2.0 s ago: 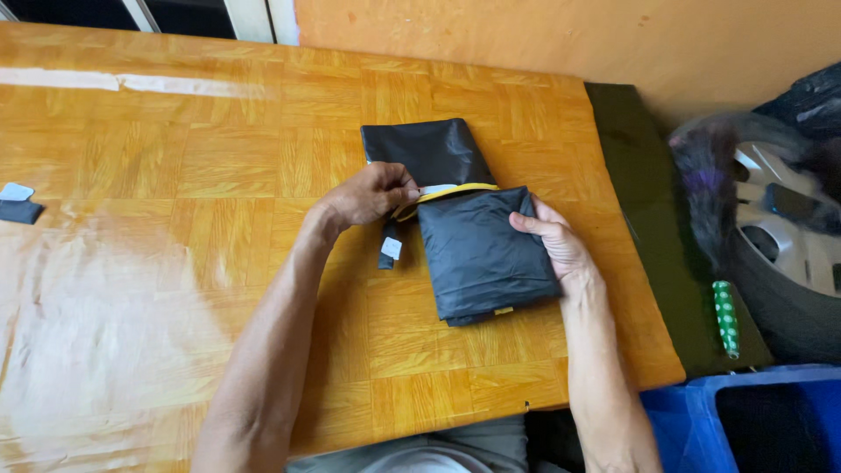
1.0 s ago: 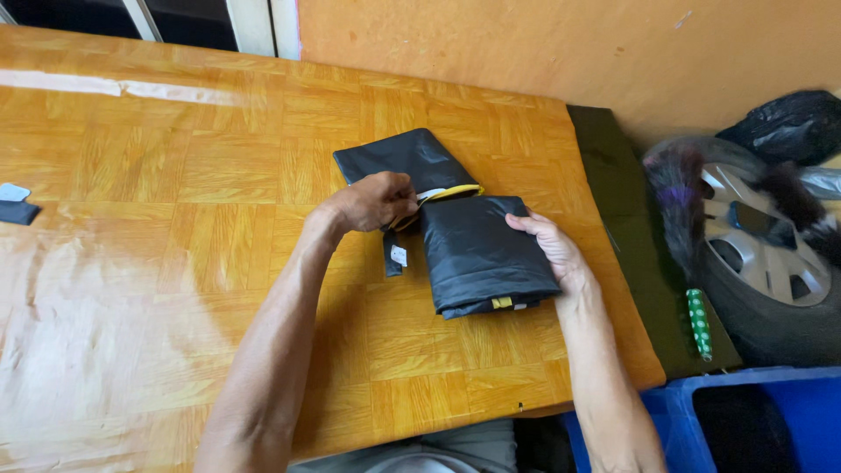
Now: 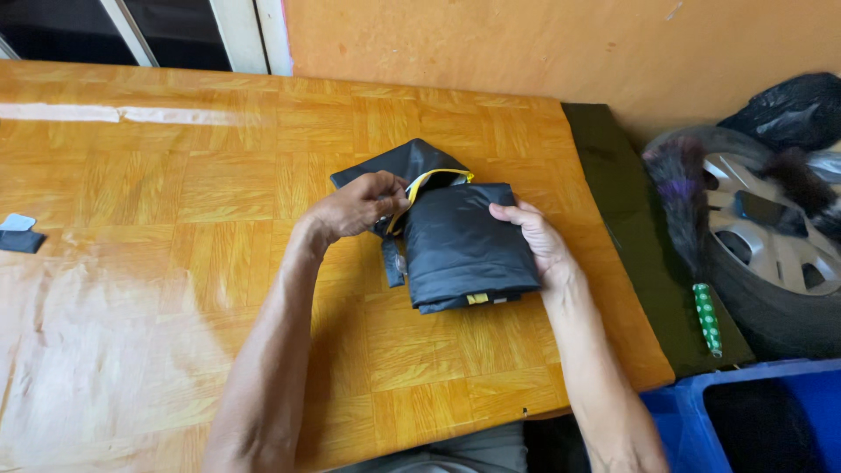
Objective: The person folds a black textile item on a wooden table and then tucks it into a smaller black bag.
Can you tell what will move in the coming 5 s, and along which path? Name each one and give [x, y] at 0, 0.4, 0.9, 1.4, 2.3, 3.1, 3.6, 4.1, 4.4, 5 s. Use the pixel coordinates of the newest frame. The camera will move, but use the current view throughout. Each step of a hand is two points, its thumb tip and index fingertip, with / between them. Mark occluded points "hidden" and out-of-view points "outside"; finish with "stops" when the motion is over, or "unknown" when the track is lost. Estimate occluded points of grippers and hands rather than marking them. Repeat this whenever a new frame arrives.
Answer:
folded black textile with yellow accent: [469, 247] [454, 251] [456, 232] [470, 224] [460, 231] [448, 280] [452, 277] [464, 269] [466, 272] [453, 278]
black VISION pouch with yellow zipper: [401, 177] [391, 185] [385, 171] [425, 149] [424, 148] [374, 211] [378, 215] [404, 192] [406, 193] [413, 198]
left hand: [405, 206]/[402, 211] [427, 201]/[416, 200] [426, 161]/[426, 160] [425, 176]/[421, 167] [417, 165]/[423, 164] [436, 204]/[442, 198] [433, 199]/[443, 194] [436, 188]/[444, 181] [448, 194]/[452, 183] [457, 205]/[455, 187]
right hand: [480, 213]/[481, 198] [460, 210]/[466, 185] [444, 195]/[453, 165] [452, 190]/[457, 124] [433, 198]/[438, 172] [446, 228]/[454, 202] [446, 227]/[452, 198] [448, 222]/[451, 191] [442, 217]/[449, 197] [446, 220]/[458, 202]

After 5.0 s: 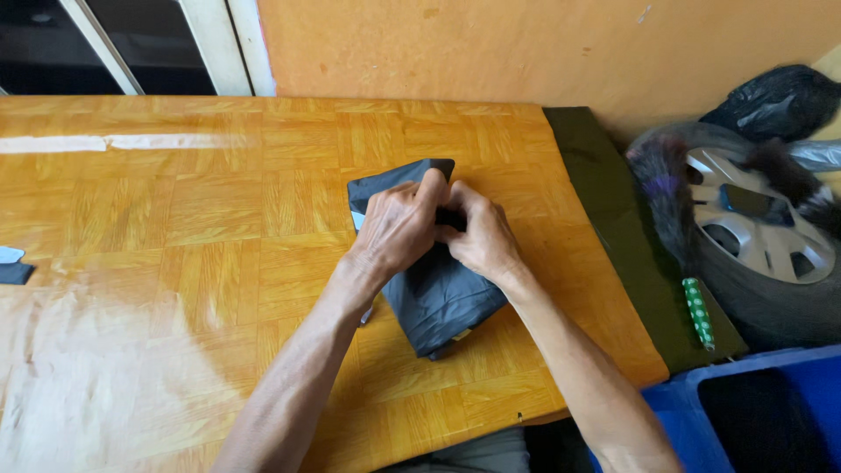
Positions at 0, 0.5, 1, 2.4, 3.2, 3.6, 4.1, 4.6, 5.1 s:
folded black textile with yellow accent: [440, 286] [427, 295] [419, 294] [432, 286] [413, 303] [415, 303] [425, 252] [496, 254] [488, 272]
black VISION pouch with yellow zipper: [396, 210] [397, 220] [388, 221] [357, 196] [364, 206] [359, 202] [356, 191] stops
left hand: [440, 214]/[436, 197] [454, 224]/[448, 222] [427, 237]/[439, 219] [327, 192]/[292, 167] [363, 234]/[350, 196] [361, 225]/[353, 192] [400, 161]/[374, 143] [443, 206]/[465, 226] [440, 221]/[453, 218]
right hand: [430, 229]/[441, 212] [441, 233]/[455, 214] [429, 231]/[435, 218] [437, 241]/[444, 225] [420, 250]/[439, 236] [420, 253]/[439, 239] [460, 216]/[492, 186] [510, 225]/[533, 196] [464, 240]/[471, 220]

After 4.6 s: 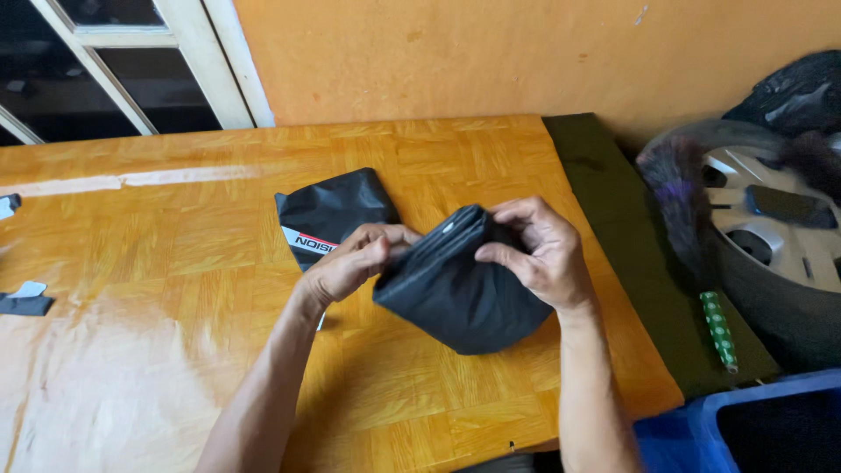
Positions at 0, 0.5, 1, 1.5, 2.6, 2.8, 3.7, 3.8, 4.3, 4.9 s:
folded black textile with yellow accent: [460, 282] [467, 297] [429, 305] [430, 315] [407, 381] [394, 363] [394, 347] stops
black VISION pouch with yellow zipper: [339, 221] [339, 221] [339, 221] [339, 221] [424, 210] [436, 212] stops
left hand: [395, 238]/[431, 253] [423, 244]/[438, 241] [357, 230]/[373, 222] [408, 261]/[370, 223] [441, 318]/[435, 217] [431, 295]/[419, 257] [307, 411]/[280, 330] [287, 404]/[261, 332] [311, 407]/[276, 330] [295, 396]/[260, 336]
right hand: [476, 251]/[498, 220] [433, 267]/[437, 247] [432, 402]/[432, 416] [437, 456]/[432, 381] [433, 323]/[430, 271] [435, 322]/[459, 277] [474, 417]/[442, 331] [466, 421]/[447, 333] [483, 418]/[452, 324] [491, 415]/[454, 321]

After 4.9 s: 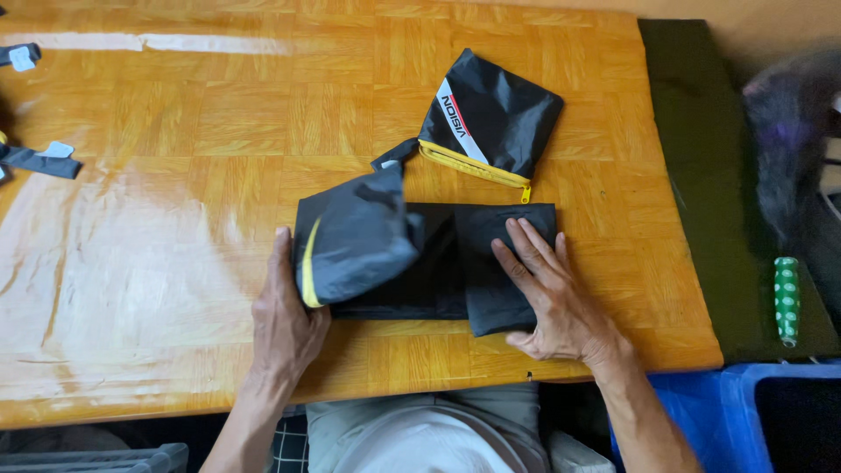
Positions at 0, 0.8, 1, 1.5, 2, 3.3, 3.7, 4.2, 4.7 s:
folded black textile with yellow accent: [420, 256] [321, 235] [328, 234] [428, 257] [429, 253] [422, 245] stops
left hand: [316, 293]/[283, 228] [302, 263]/[266, 242] [298, 266]/[271, 247] [322, 258]/[332, 236] [373, 260]/[343, 238] [477, 298]/[466, 233] [483, 288]/[466, 224] [479, 344]/[432, 188] [461, 276]/[446, 199]
right hand: [513, 343]/[492, 243] [497, 317]/[485, 228] [488, 314]/[486, 228] [489, 312]/[485, 229] [485, 318]/[488, 230] [477, 311]/[471, 223] [483, 292]/[483, 216] [473, 309]/[463, 219] [450, 291]/[454, 229]

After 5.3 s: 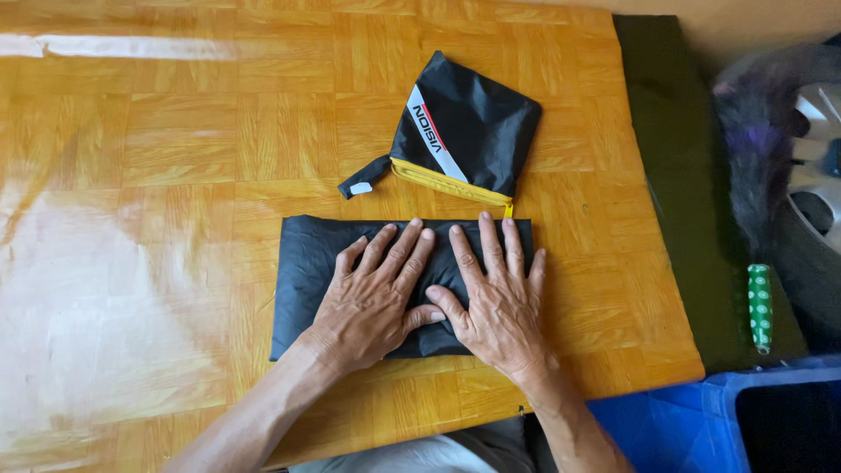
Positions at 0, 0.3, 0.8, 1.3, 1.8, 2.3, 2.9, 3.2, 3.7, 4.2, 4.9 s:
folded black textile with yellow accent: [405, 286] [408, 287] [429, 279] [430, 275] [368, 293] [348, 311] [428, 313] [416, 304] [421, 325] [332, 271] [427, 376]
left hand: [445, 311]/[431, 234] [445, 314]/[433, 238] [455, 307]/[430, 234] [427, 293]/[428, 227] [315, 282]/[268, 239] [330, 316]/[310, 264] [380, 352]/[371, 318] [378, 353]/[363, 315] [348, 358]/[354, 352] [337, 308]/[311, 269] [459, 316]/[445, 230]
right hand: [430, 292]/[455, 230] [431, 292]/[453, 231] [618, 288]/[553, 253] [447, 317]/[505, 293] [413, 337]/[436, 297] [372, 393]/[411, 276] [461, 326]/[484, 259] [392, 449]/[427, 315] [257, 438]/[309, 351] [260, 363]/[309, 279] [450, 332]/[442, 308]

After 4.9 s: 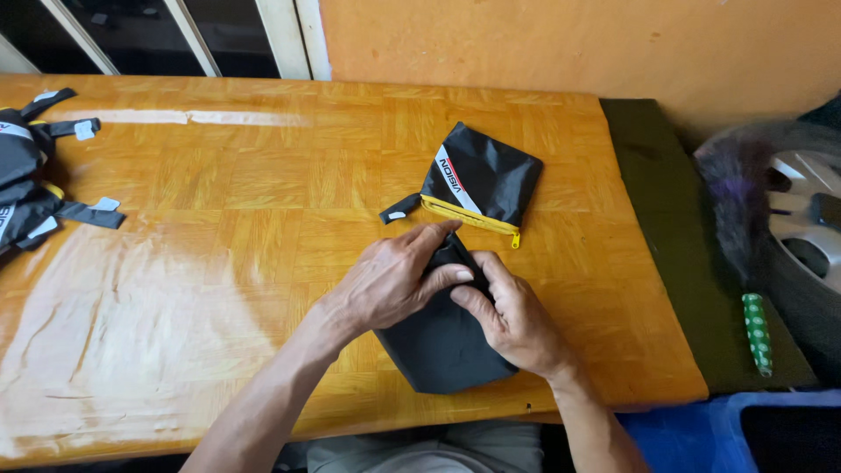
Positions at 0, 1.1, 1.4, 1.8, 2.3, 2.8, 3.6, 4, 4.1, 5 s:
folded black textile with yellow accent: [444, 322] [455, 297] [468, 255] [470, 256] [464, 277] [481, 263] [490, 264] [468, 266] [456, 265] [463, 272]
left hand: [468, 273]/[460, 218] [440, 189]/[432, 170] [461, 256]/[414, 226] [478, 283]/[428, 235] [486, 298]/[447, 207] [452, 294]/[442, 243] [451, 294]/[435, 236] [463, 281]/[430, 257] [459, 272]/[422, 246] [500, 338]/[473, 252]
right hand: [461, 288]/[456, 272] [484, 210]/[476, 221] [536, 199]/[524, 220] [534, 197]/[519, 223] [492, 207]/[496, 227] [548, 230]/[528, 216] [564, 257]/[549, 233] [541, 240]/[525, 229] [534, 227]/[503, 215] [464, 246]/[480, 229]

